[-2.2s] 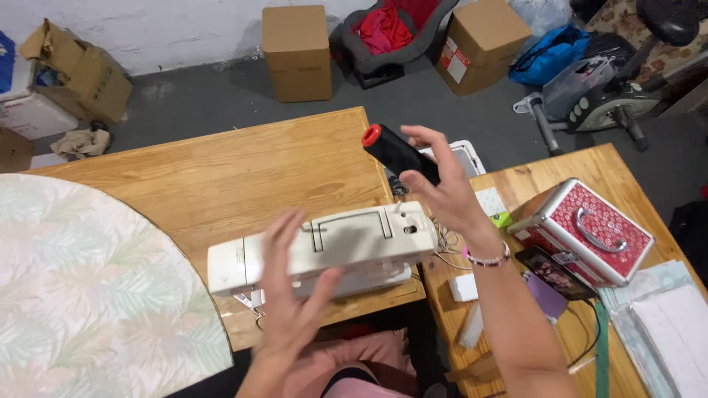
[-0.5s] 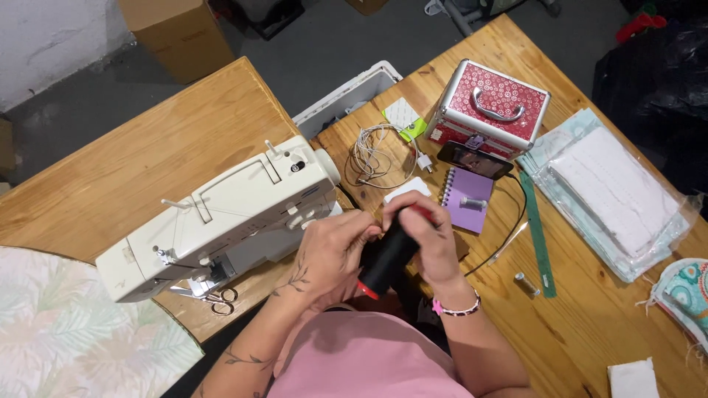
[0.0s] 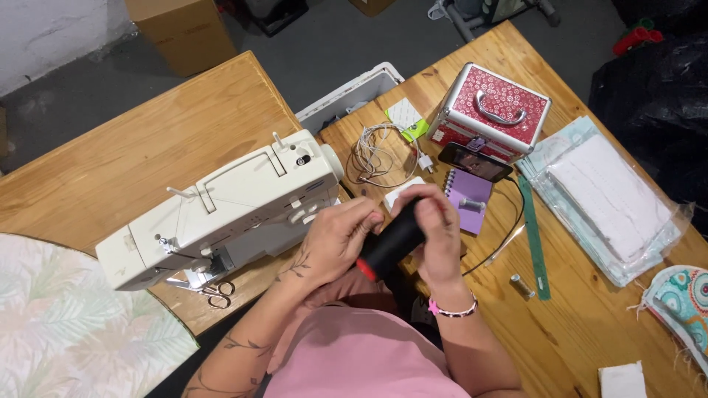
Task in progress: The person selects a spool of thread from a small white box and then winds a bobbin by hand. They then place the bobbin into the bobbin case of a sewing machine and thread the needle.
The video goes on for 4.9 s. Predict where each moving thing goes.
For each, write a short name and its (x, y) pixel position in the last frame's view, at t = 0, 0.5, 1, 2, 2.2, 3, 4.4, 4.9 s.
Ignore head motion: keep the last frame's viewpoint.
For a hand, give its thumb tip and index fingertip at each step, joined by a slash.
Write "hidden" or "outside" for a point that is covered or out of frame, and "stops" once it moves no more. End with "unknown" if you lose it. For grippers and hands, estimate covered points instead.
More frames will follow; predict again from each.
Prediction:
large black thread spool with red core: (394, 240) (407, 236) (403, 227) (428, 282) (435, 255) (461, 266) (521, 161) (529, 160)
left hand: (383, 213)/(374, 232) (386, 220)/(379, 236) (383, 239)/(374, 245) (409, 261)/(396, 277) (394, 248)/(402, 266) (445, 254)/(424, 270) (412, 261)/(406, 268) (382, 270)/(379, 270)
right hand: (426, 198)/(403, 192) (449, 203)/(420, 190) (448, 216)/(426, 198) (466, 238)/(432, 226) (483, 247)/(462, 224) (483, 233)/(462, 230) (514, 176)/(519, 151) (465, 223)/(464, 218)

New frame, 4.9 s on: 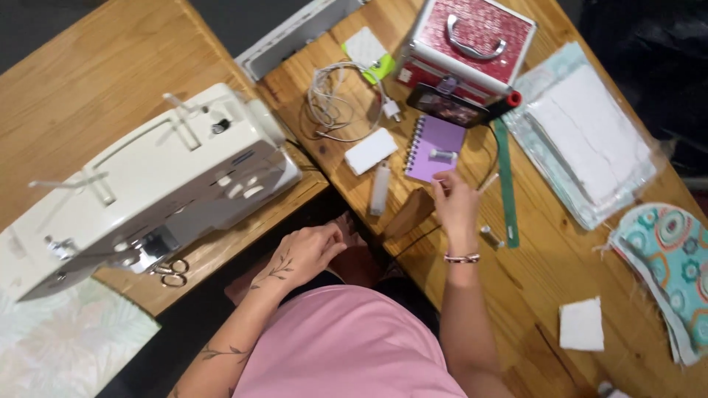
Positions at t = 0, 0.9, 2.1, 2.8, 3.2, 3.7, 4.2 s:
small brown thread spool: (491, 237) (443, 202) hidden hidden (473, 229) stops
small white hinged box: (371, 150) (371, 150) (467, 239) (504, 334) (490, 327) (460, 316) (456, 336)
left hand: (341, 245)/(339, 245) (417, 230)/(415, 204) (457, 271)/(463, 208) (503, 321)/(527, 302) (456, 285)/(509, 262) (406, 264)/(474, 254) (400, 281)/(473, 261)
right hand: (434, 182)/(433, 177) (444, 205)/(449, 187) (466, 262)/(503, 228) (457, 363)/(565, 313) (437, 383)/(570, 305) outside/(513, 374) outside/(483, 327)

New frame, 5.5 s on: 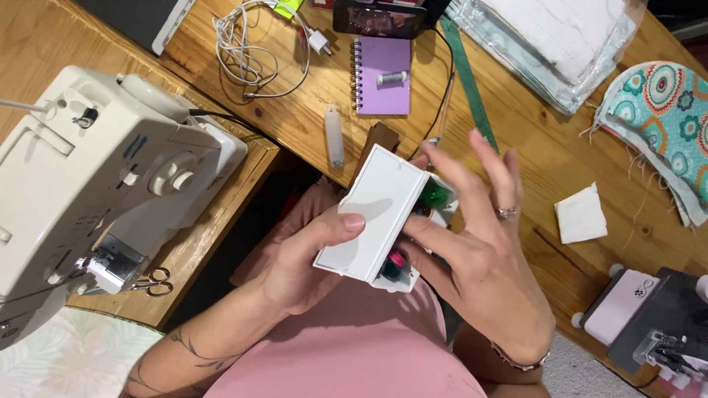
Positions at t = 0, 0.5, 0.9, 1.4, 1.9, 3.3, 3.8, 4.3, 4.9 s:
small white hinged box: (409, 234) (419, 241) (414, 238) (414, 242) (414, 240) (424, 235) (423, 241) (422, 235) (423, 233)
bright green bobbin: hidden hidden hidden (414, 236) (493, 227) (442, 212) hidden hidden hidden
left hand: (360, 221)/(407, 217) (356, 216)/(401, 210) (361, 216)/(403, 212) (340, 207)/(419, 165) (332, 201)/(415, 165) (333, 216)/(409, 162) (351, 243)/(393, 256) (359, 217)/(409, 204) (355, 203)/(420, 173)
right hand: (398, 237)/(391, 215) (403, 243)/(412, 236) (402, 247)/(400, 234) (440, 235)/(413, 216) (509, 236)/(503, 204) (466, 248)/(442, 227) (435, 220)/(439, 201) (417, 212)/(429, 193) (431, 219)/(442, 190)

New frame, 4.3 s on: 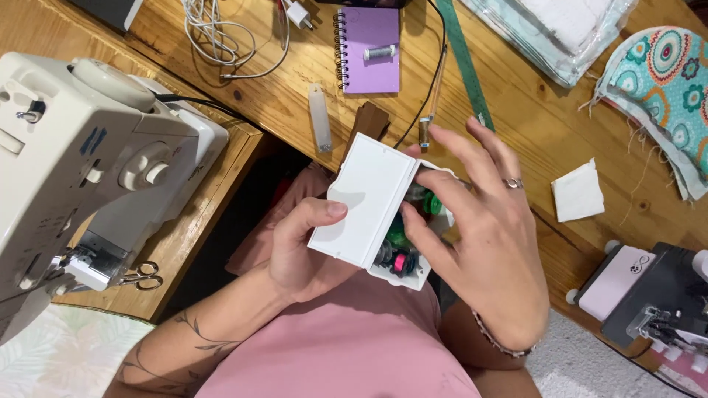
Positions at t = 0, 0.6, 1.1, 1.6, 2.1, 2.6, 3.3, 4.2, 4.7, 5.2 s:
small white hinged box: (412, 227) (411, 227) (418, 227) (368, 191) (365, 192) (371, 217) (382, 229) (389, 264) (374, 249) (368, 244)
green bobbin with tan thread: hidden (429, 200) (514, 208) (451, 142) (444, 148) stops
left hand: (343, 211)/(397, 193) (337, 197)/(408, 160) (339, 197)/(413, 156) (298, 173)/(357, 126) (294, 173)/(353, 124) (277, 197)/(352, 145) (303, 205)/(371, 172) (306, 234)/(362, 220) (297, 230)/(355, 216) (289, 222)/(344, 204)
right hand: (405, 204)/(418, 183) (420, 213)/(431, 180) (512, 217)/(497, 191) (444, 149)/(452, 139) (439, 156)/(453, 139) (489, 186)/(449, 177) (408, 296)/(379, 279) (397, 303)/(364, 268) (369, 293)/(356, 268) (363, 300)/(361, 277)

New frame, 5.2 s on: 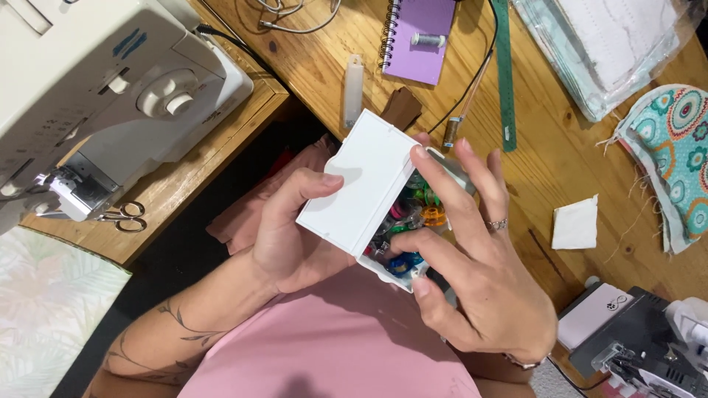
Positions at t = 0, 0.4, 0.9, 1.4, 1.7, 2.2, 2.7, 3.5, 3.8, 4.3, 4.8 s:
small white hinged box: (413, 223) (413, 227) (407, 199) (422, 182) (427, 187) (423, 205) (421, 218) (411, 227) (407, 228) (410, 224) (421, 217)
blue bobbin: hidden hidden (552, 171) (467, 165) stops
left hand: (336, 182)/(391, 178) (346, 177)/(406, 176) (338, 156)/(412, 132) (366, 135)/(423, 114) (372, 138)/(430, 121) (350, 164)/(415, 129) (349, 169)/(425, 146) (343, 180)/(395, 186) (331, 179)/(390, 172) (336, 175)/(379, 180) (349, 175)/(398, 179)
right hand: (416, 276)/(397, 256) (416, 288)/(396, 272) (546, 172)/(554, 156) (464, 169)/(469, 165) (465, 169)/(472, 163) (480, 290)/(430, 248) (448, 267)/(406, 235) (444, 256)/(385, 231) (511, 273)/(436, 224) (456, 260)/(407, 225) (458, 236)/(421, 223)

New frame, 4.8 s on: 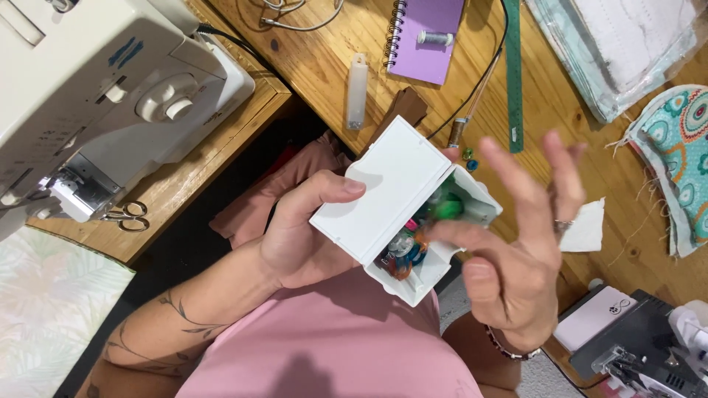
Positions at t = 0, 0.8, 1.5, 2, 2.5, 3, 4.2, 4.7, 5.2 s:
small white hinged box: (429, 234) (439, 240) (438, 240) (441, 242) (440, 248) (441, 251) (465, 250) (457, 262) (461, 268)
left hand: (356, 191)/(406, 194) (367, 183)/(420, 190) (382, 193)/(417, 216) (389, 196)/(445, 211) (385, 204)/(412, 229) (368, 198)/(420, 209) (381, 191)/(429, 201) (371, 191)/(434, 198) (358, 153)/(441, 209)
right hand: (468, 261)/(429, 239) (500, 298)/(433, 250) (455, 227)/(446, 216) (455, 231)/(454, 222) (458, 249)/(439, 261) (538, 256)/(501, 225) (598, 301)/(534, 244) (600, 322)/(537, 278) (581, 330)/(526, 285)

